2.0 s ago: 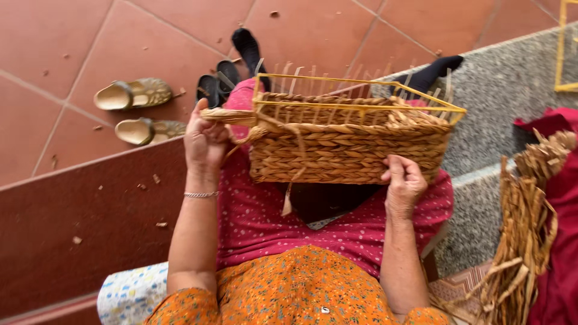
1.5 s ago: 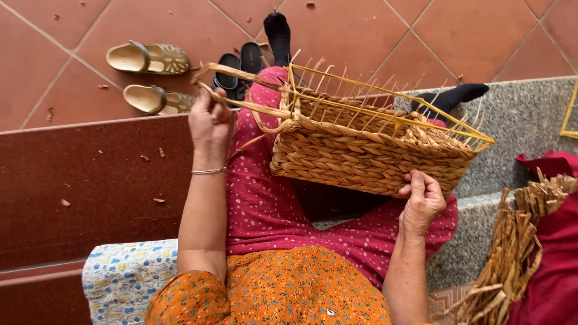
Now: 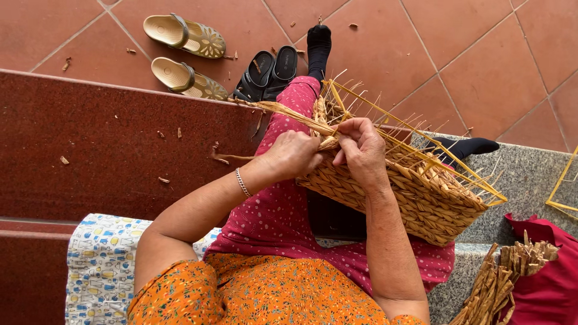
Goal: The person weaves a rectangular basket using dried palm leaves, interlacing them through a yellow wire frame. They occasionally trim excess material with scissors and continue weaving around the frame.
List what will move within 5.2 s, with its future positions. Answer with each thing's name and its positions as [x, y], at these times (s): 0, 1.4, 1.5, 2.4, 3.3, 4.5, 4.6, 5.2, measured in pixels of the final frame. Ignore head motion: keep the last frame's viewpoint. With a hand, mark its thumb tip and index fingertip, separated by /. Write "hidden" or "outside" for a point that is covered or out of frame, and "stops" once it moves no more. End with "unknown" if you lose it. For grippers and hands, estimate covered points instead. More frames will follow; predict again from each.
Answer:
woven basket with yellow wire frame: [397, 172] [396, 174] [401, 174] [444, 232] [457, 240] [459, 244] [451, 237] [457, 241]
left hand: [323, 157]/[308, 152] [307, 118]/[306, 106] [294, 135]/[297, 133] [380, 234]/[383, 191] [449, 250]/[464, 249] [445, 282]/[470, 267] [435, 258]/[460, 250] [426, 241]/[444, 240]
right hand: [342, 134]/[342, 127] [336, 125]/[347, 133] [357, 118]/[368, 127] [499, 283]/[506, 269] [485, 281]/[497, 278] [484, 290]/[495, 285] [469, 288]/[484, 281] [490, 274]/[518, 284]

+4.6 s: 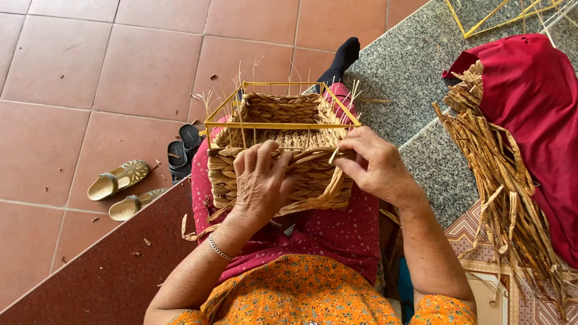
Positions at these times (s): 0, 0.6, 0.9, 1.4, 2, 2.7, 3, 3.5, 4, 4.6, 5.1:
left hand: [294, 169]/[291, 150] [267, 166]/[268, 155] [309, 206]/[308, 189] [312, 195]/[322, 179] [320, 163]/[319, 160] [271, 165]/[275, 157] [270, 174]/[267, 170] [280, 190]/[283, 182] [297, 206]/[305, 194] [306, 189]/[313, 174] [280, 177]/[271, 155]
right hand: [339, 165]/[341, 151] [344, 141]/[363, 130] [340, 149]/[331, 139] [338, 158]/[336, 147] [340, 160]/[333, 150] [321, 157]/[325, 155] [322, 148]/[330, 149] [320, 164]/[313, 152] [320, 159]/[320, 152] [314, 160]/[315, 153] [310, 158]/[314, 159]

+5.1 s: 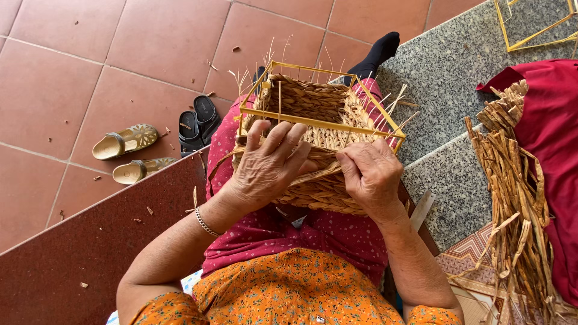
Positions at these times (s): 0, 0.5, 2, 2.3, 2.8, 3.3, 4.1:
woven basket with yellow wire frame: [314, 140] [318, 137] [326, 139] [326, 138] [327, 138] [328, 142] [329, 133]
left hand: [304, 167]/[299, 143] [306, 175]/[293, 174] [277, 181]/[280, 165] [325, 191]/[336, 165] [324, 197]/[334, 163] [322, 106]/[329, 106] [312, 109]/[300, 98]
right hand: [338, 151]/[342, 152] [348, 149]/[357, 155] [324, 183]/[342, 178] [332, 182]/[345, 178] [337, 180]/[339, 159] [341, 186]/[339, 163] [353, 189]/[364, 190]

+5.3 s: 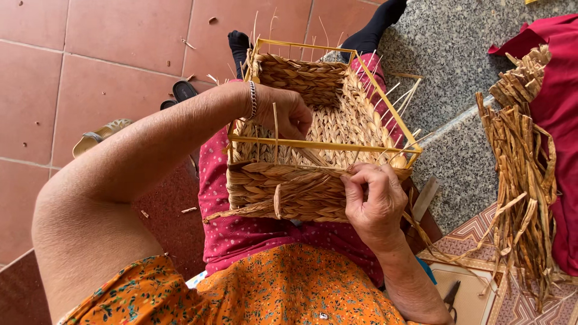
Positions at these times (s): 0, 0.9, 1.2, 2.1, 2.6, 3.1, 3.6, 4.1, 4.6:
left hand: [302, 145]/[295, 142] [272, 129]/[259, 130] [259, 162]/[271, 139] [261, 160]/[290, 144] [260, 143]/[267, 148] [267, 151]/[271, 152] [268, 176]/[260, 173] [380, 145]/[372, 124] [196, 194]/[194, 199]
right hand: [341, 173]/[359, 178] [320, 164]/[310, 146] [320, 160]/[314, 152] [318, 160]/[315, 161] [316, 156]/[311, 148] [317, 156]/[311, 150] [314, 152]/[306, 141] [315, 152]/[311, 144] [321, 142]/[316, 137]

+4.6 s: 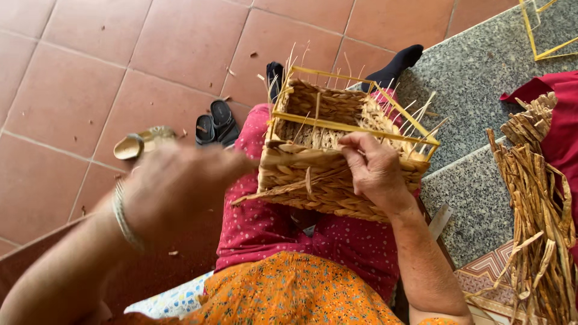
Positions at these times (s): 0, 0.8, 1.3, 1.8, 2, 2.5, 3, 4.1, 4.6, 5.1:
woven basket with yellow wire frame: [343, 149] [340, 144] [339, 141] [340, 143] [341, 143] [341, 141] [339, 141] [333, 144] stops
left hand: [233, 175]/[230, 179] [240, 150]/[243, 139] [266, 167]/[272, 155] [321, 152]/[324, 138] [326, 165]/[326, 157] [294, 162]/[297, 140] [297, 160]/[291, 154] [309, 148]/[307, 126] [287, 148]/[298, 152] [263, 149]/[258, 135]
right hand: [343, 149]/[339, 144] [334, 159]/[338, 154] [330, 158]/[333, 150] [345, 156]/[342, 147] [343, 153]/[341, 144] [323, 165]/[328, 155] [326, 150]/[332, 155] [326, 155]/[324, 150] [320, 146]/[319, 141] [314, 147]/[318, 147]

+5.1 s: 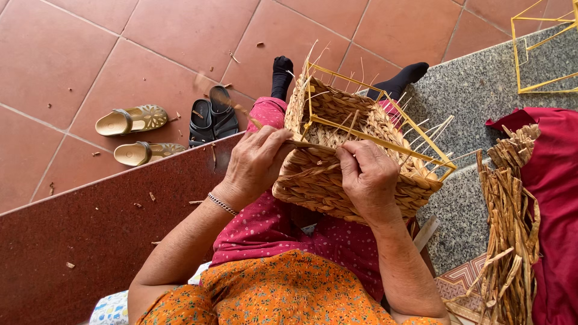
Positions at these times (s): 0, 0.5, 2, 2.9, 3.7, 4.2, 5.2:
woven basket with yellow wire frame: [359, 149] [362, 149] [365, 155] [362, 149] [289, 147] [321, 142] [395, 152]
dried palm leaf strand: hidden hidden hidden hidden hidden [458, 250] [428, 242]
left hand: [291, 146]/[289, 131] [290, 175]/[296, 159] [311, 148]/[303, 142] [299, 157]/[296, 158] [215, 141]/[209, 142] [251, 139]/[247, 146] [383, 235]/[394, 215]
right hand: [339, 150]/[344, 150] [336, 154]/[332, 141] [326, 149]/[331, 146] [441, 166]/[451, 153] [451, 228]/[463, 230] [435, 253]/[445, 248] [395, 233]/[402, 223]

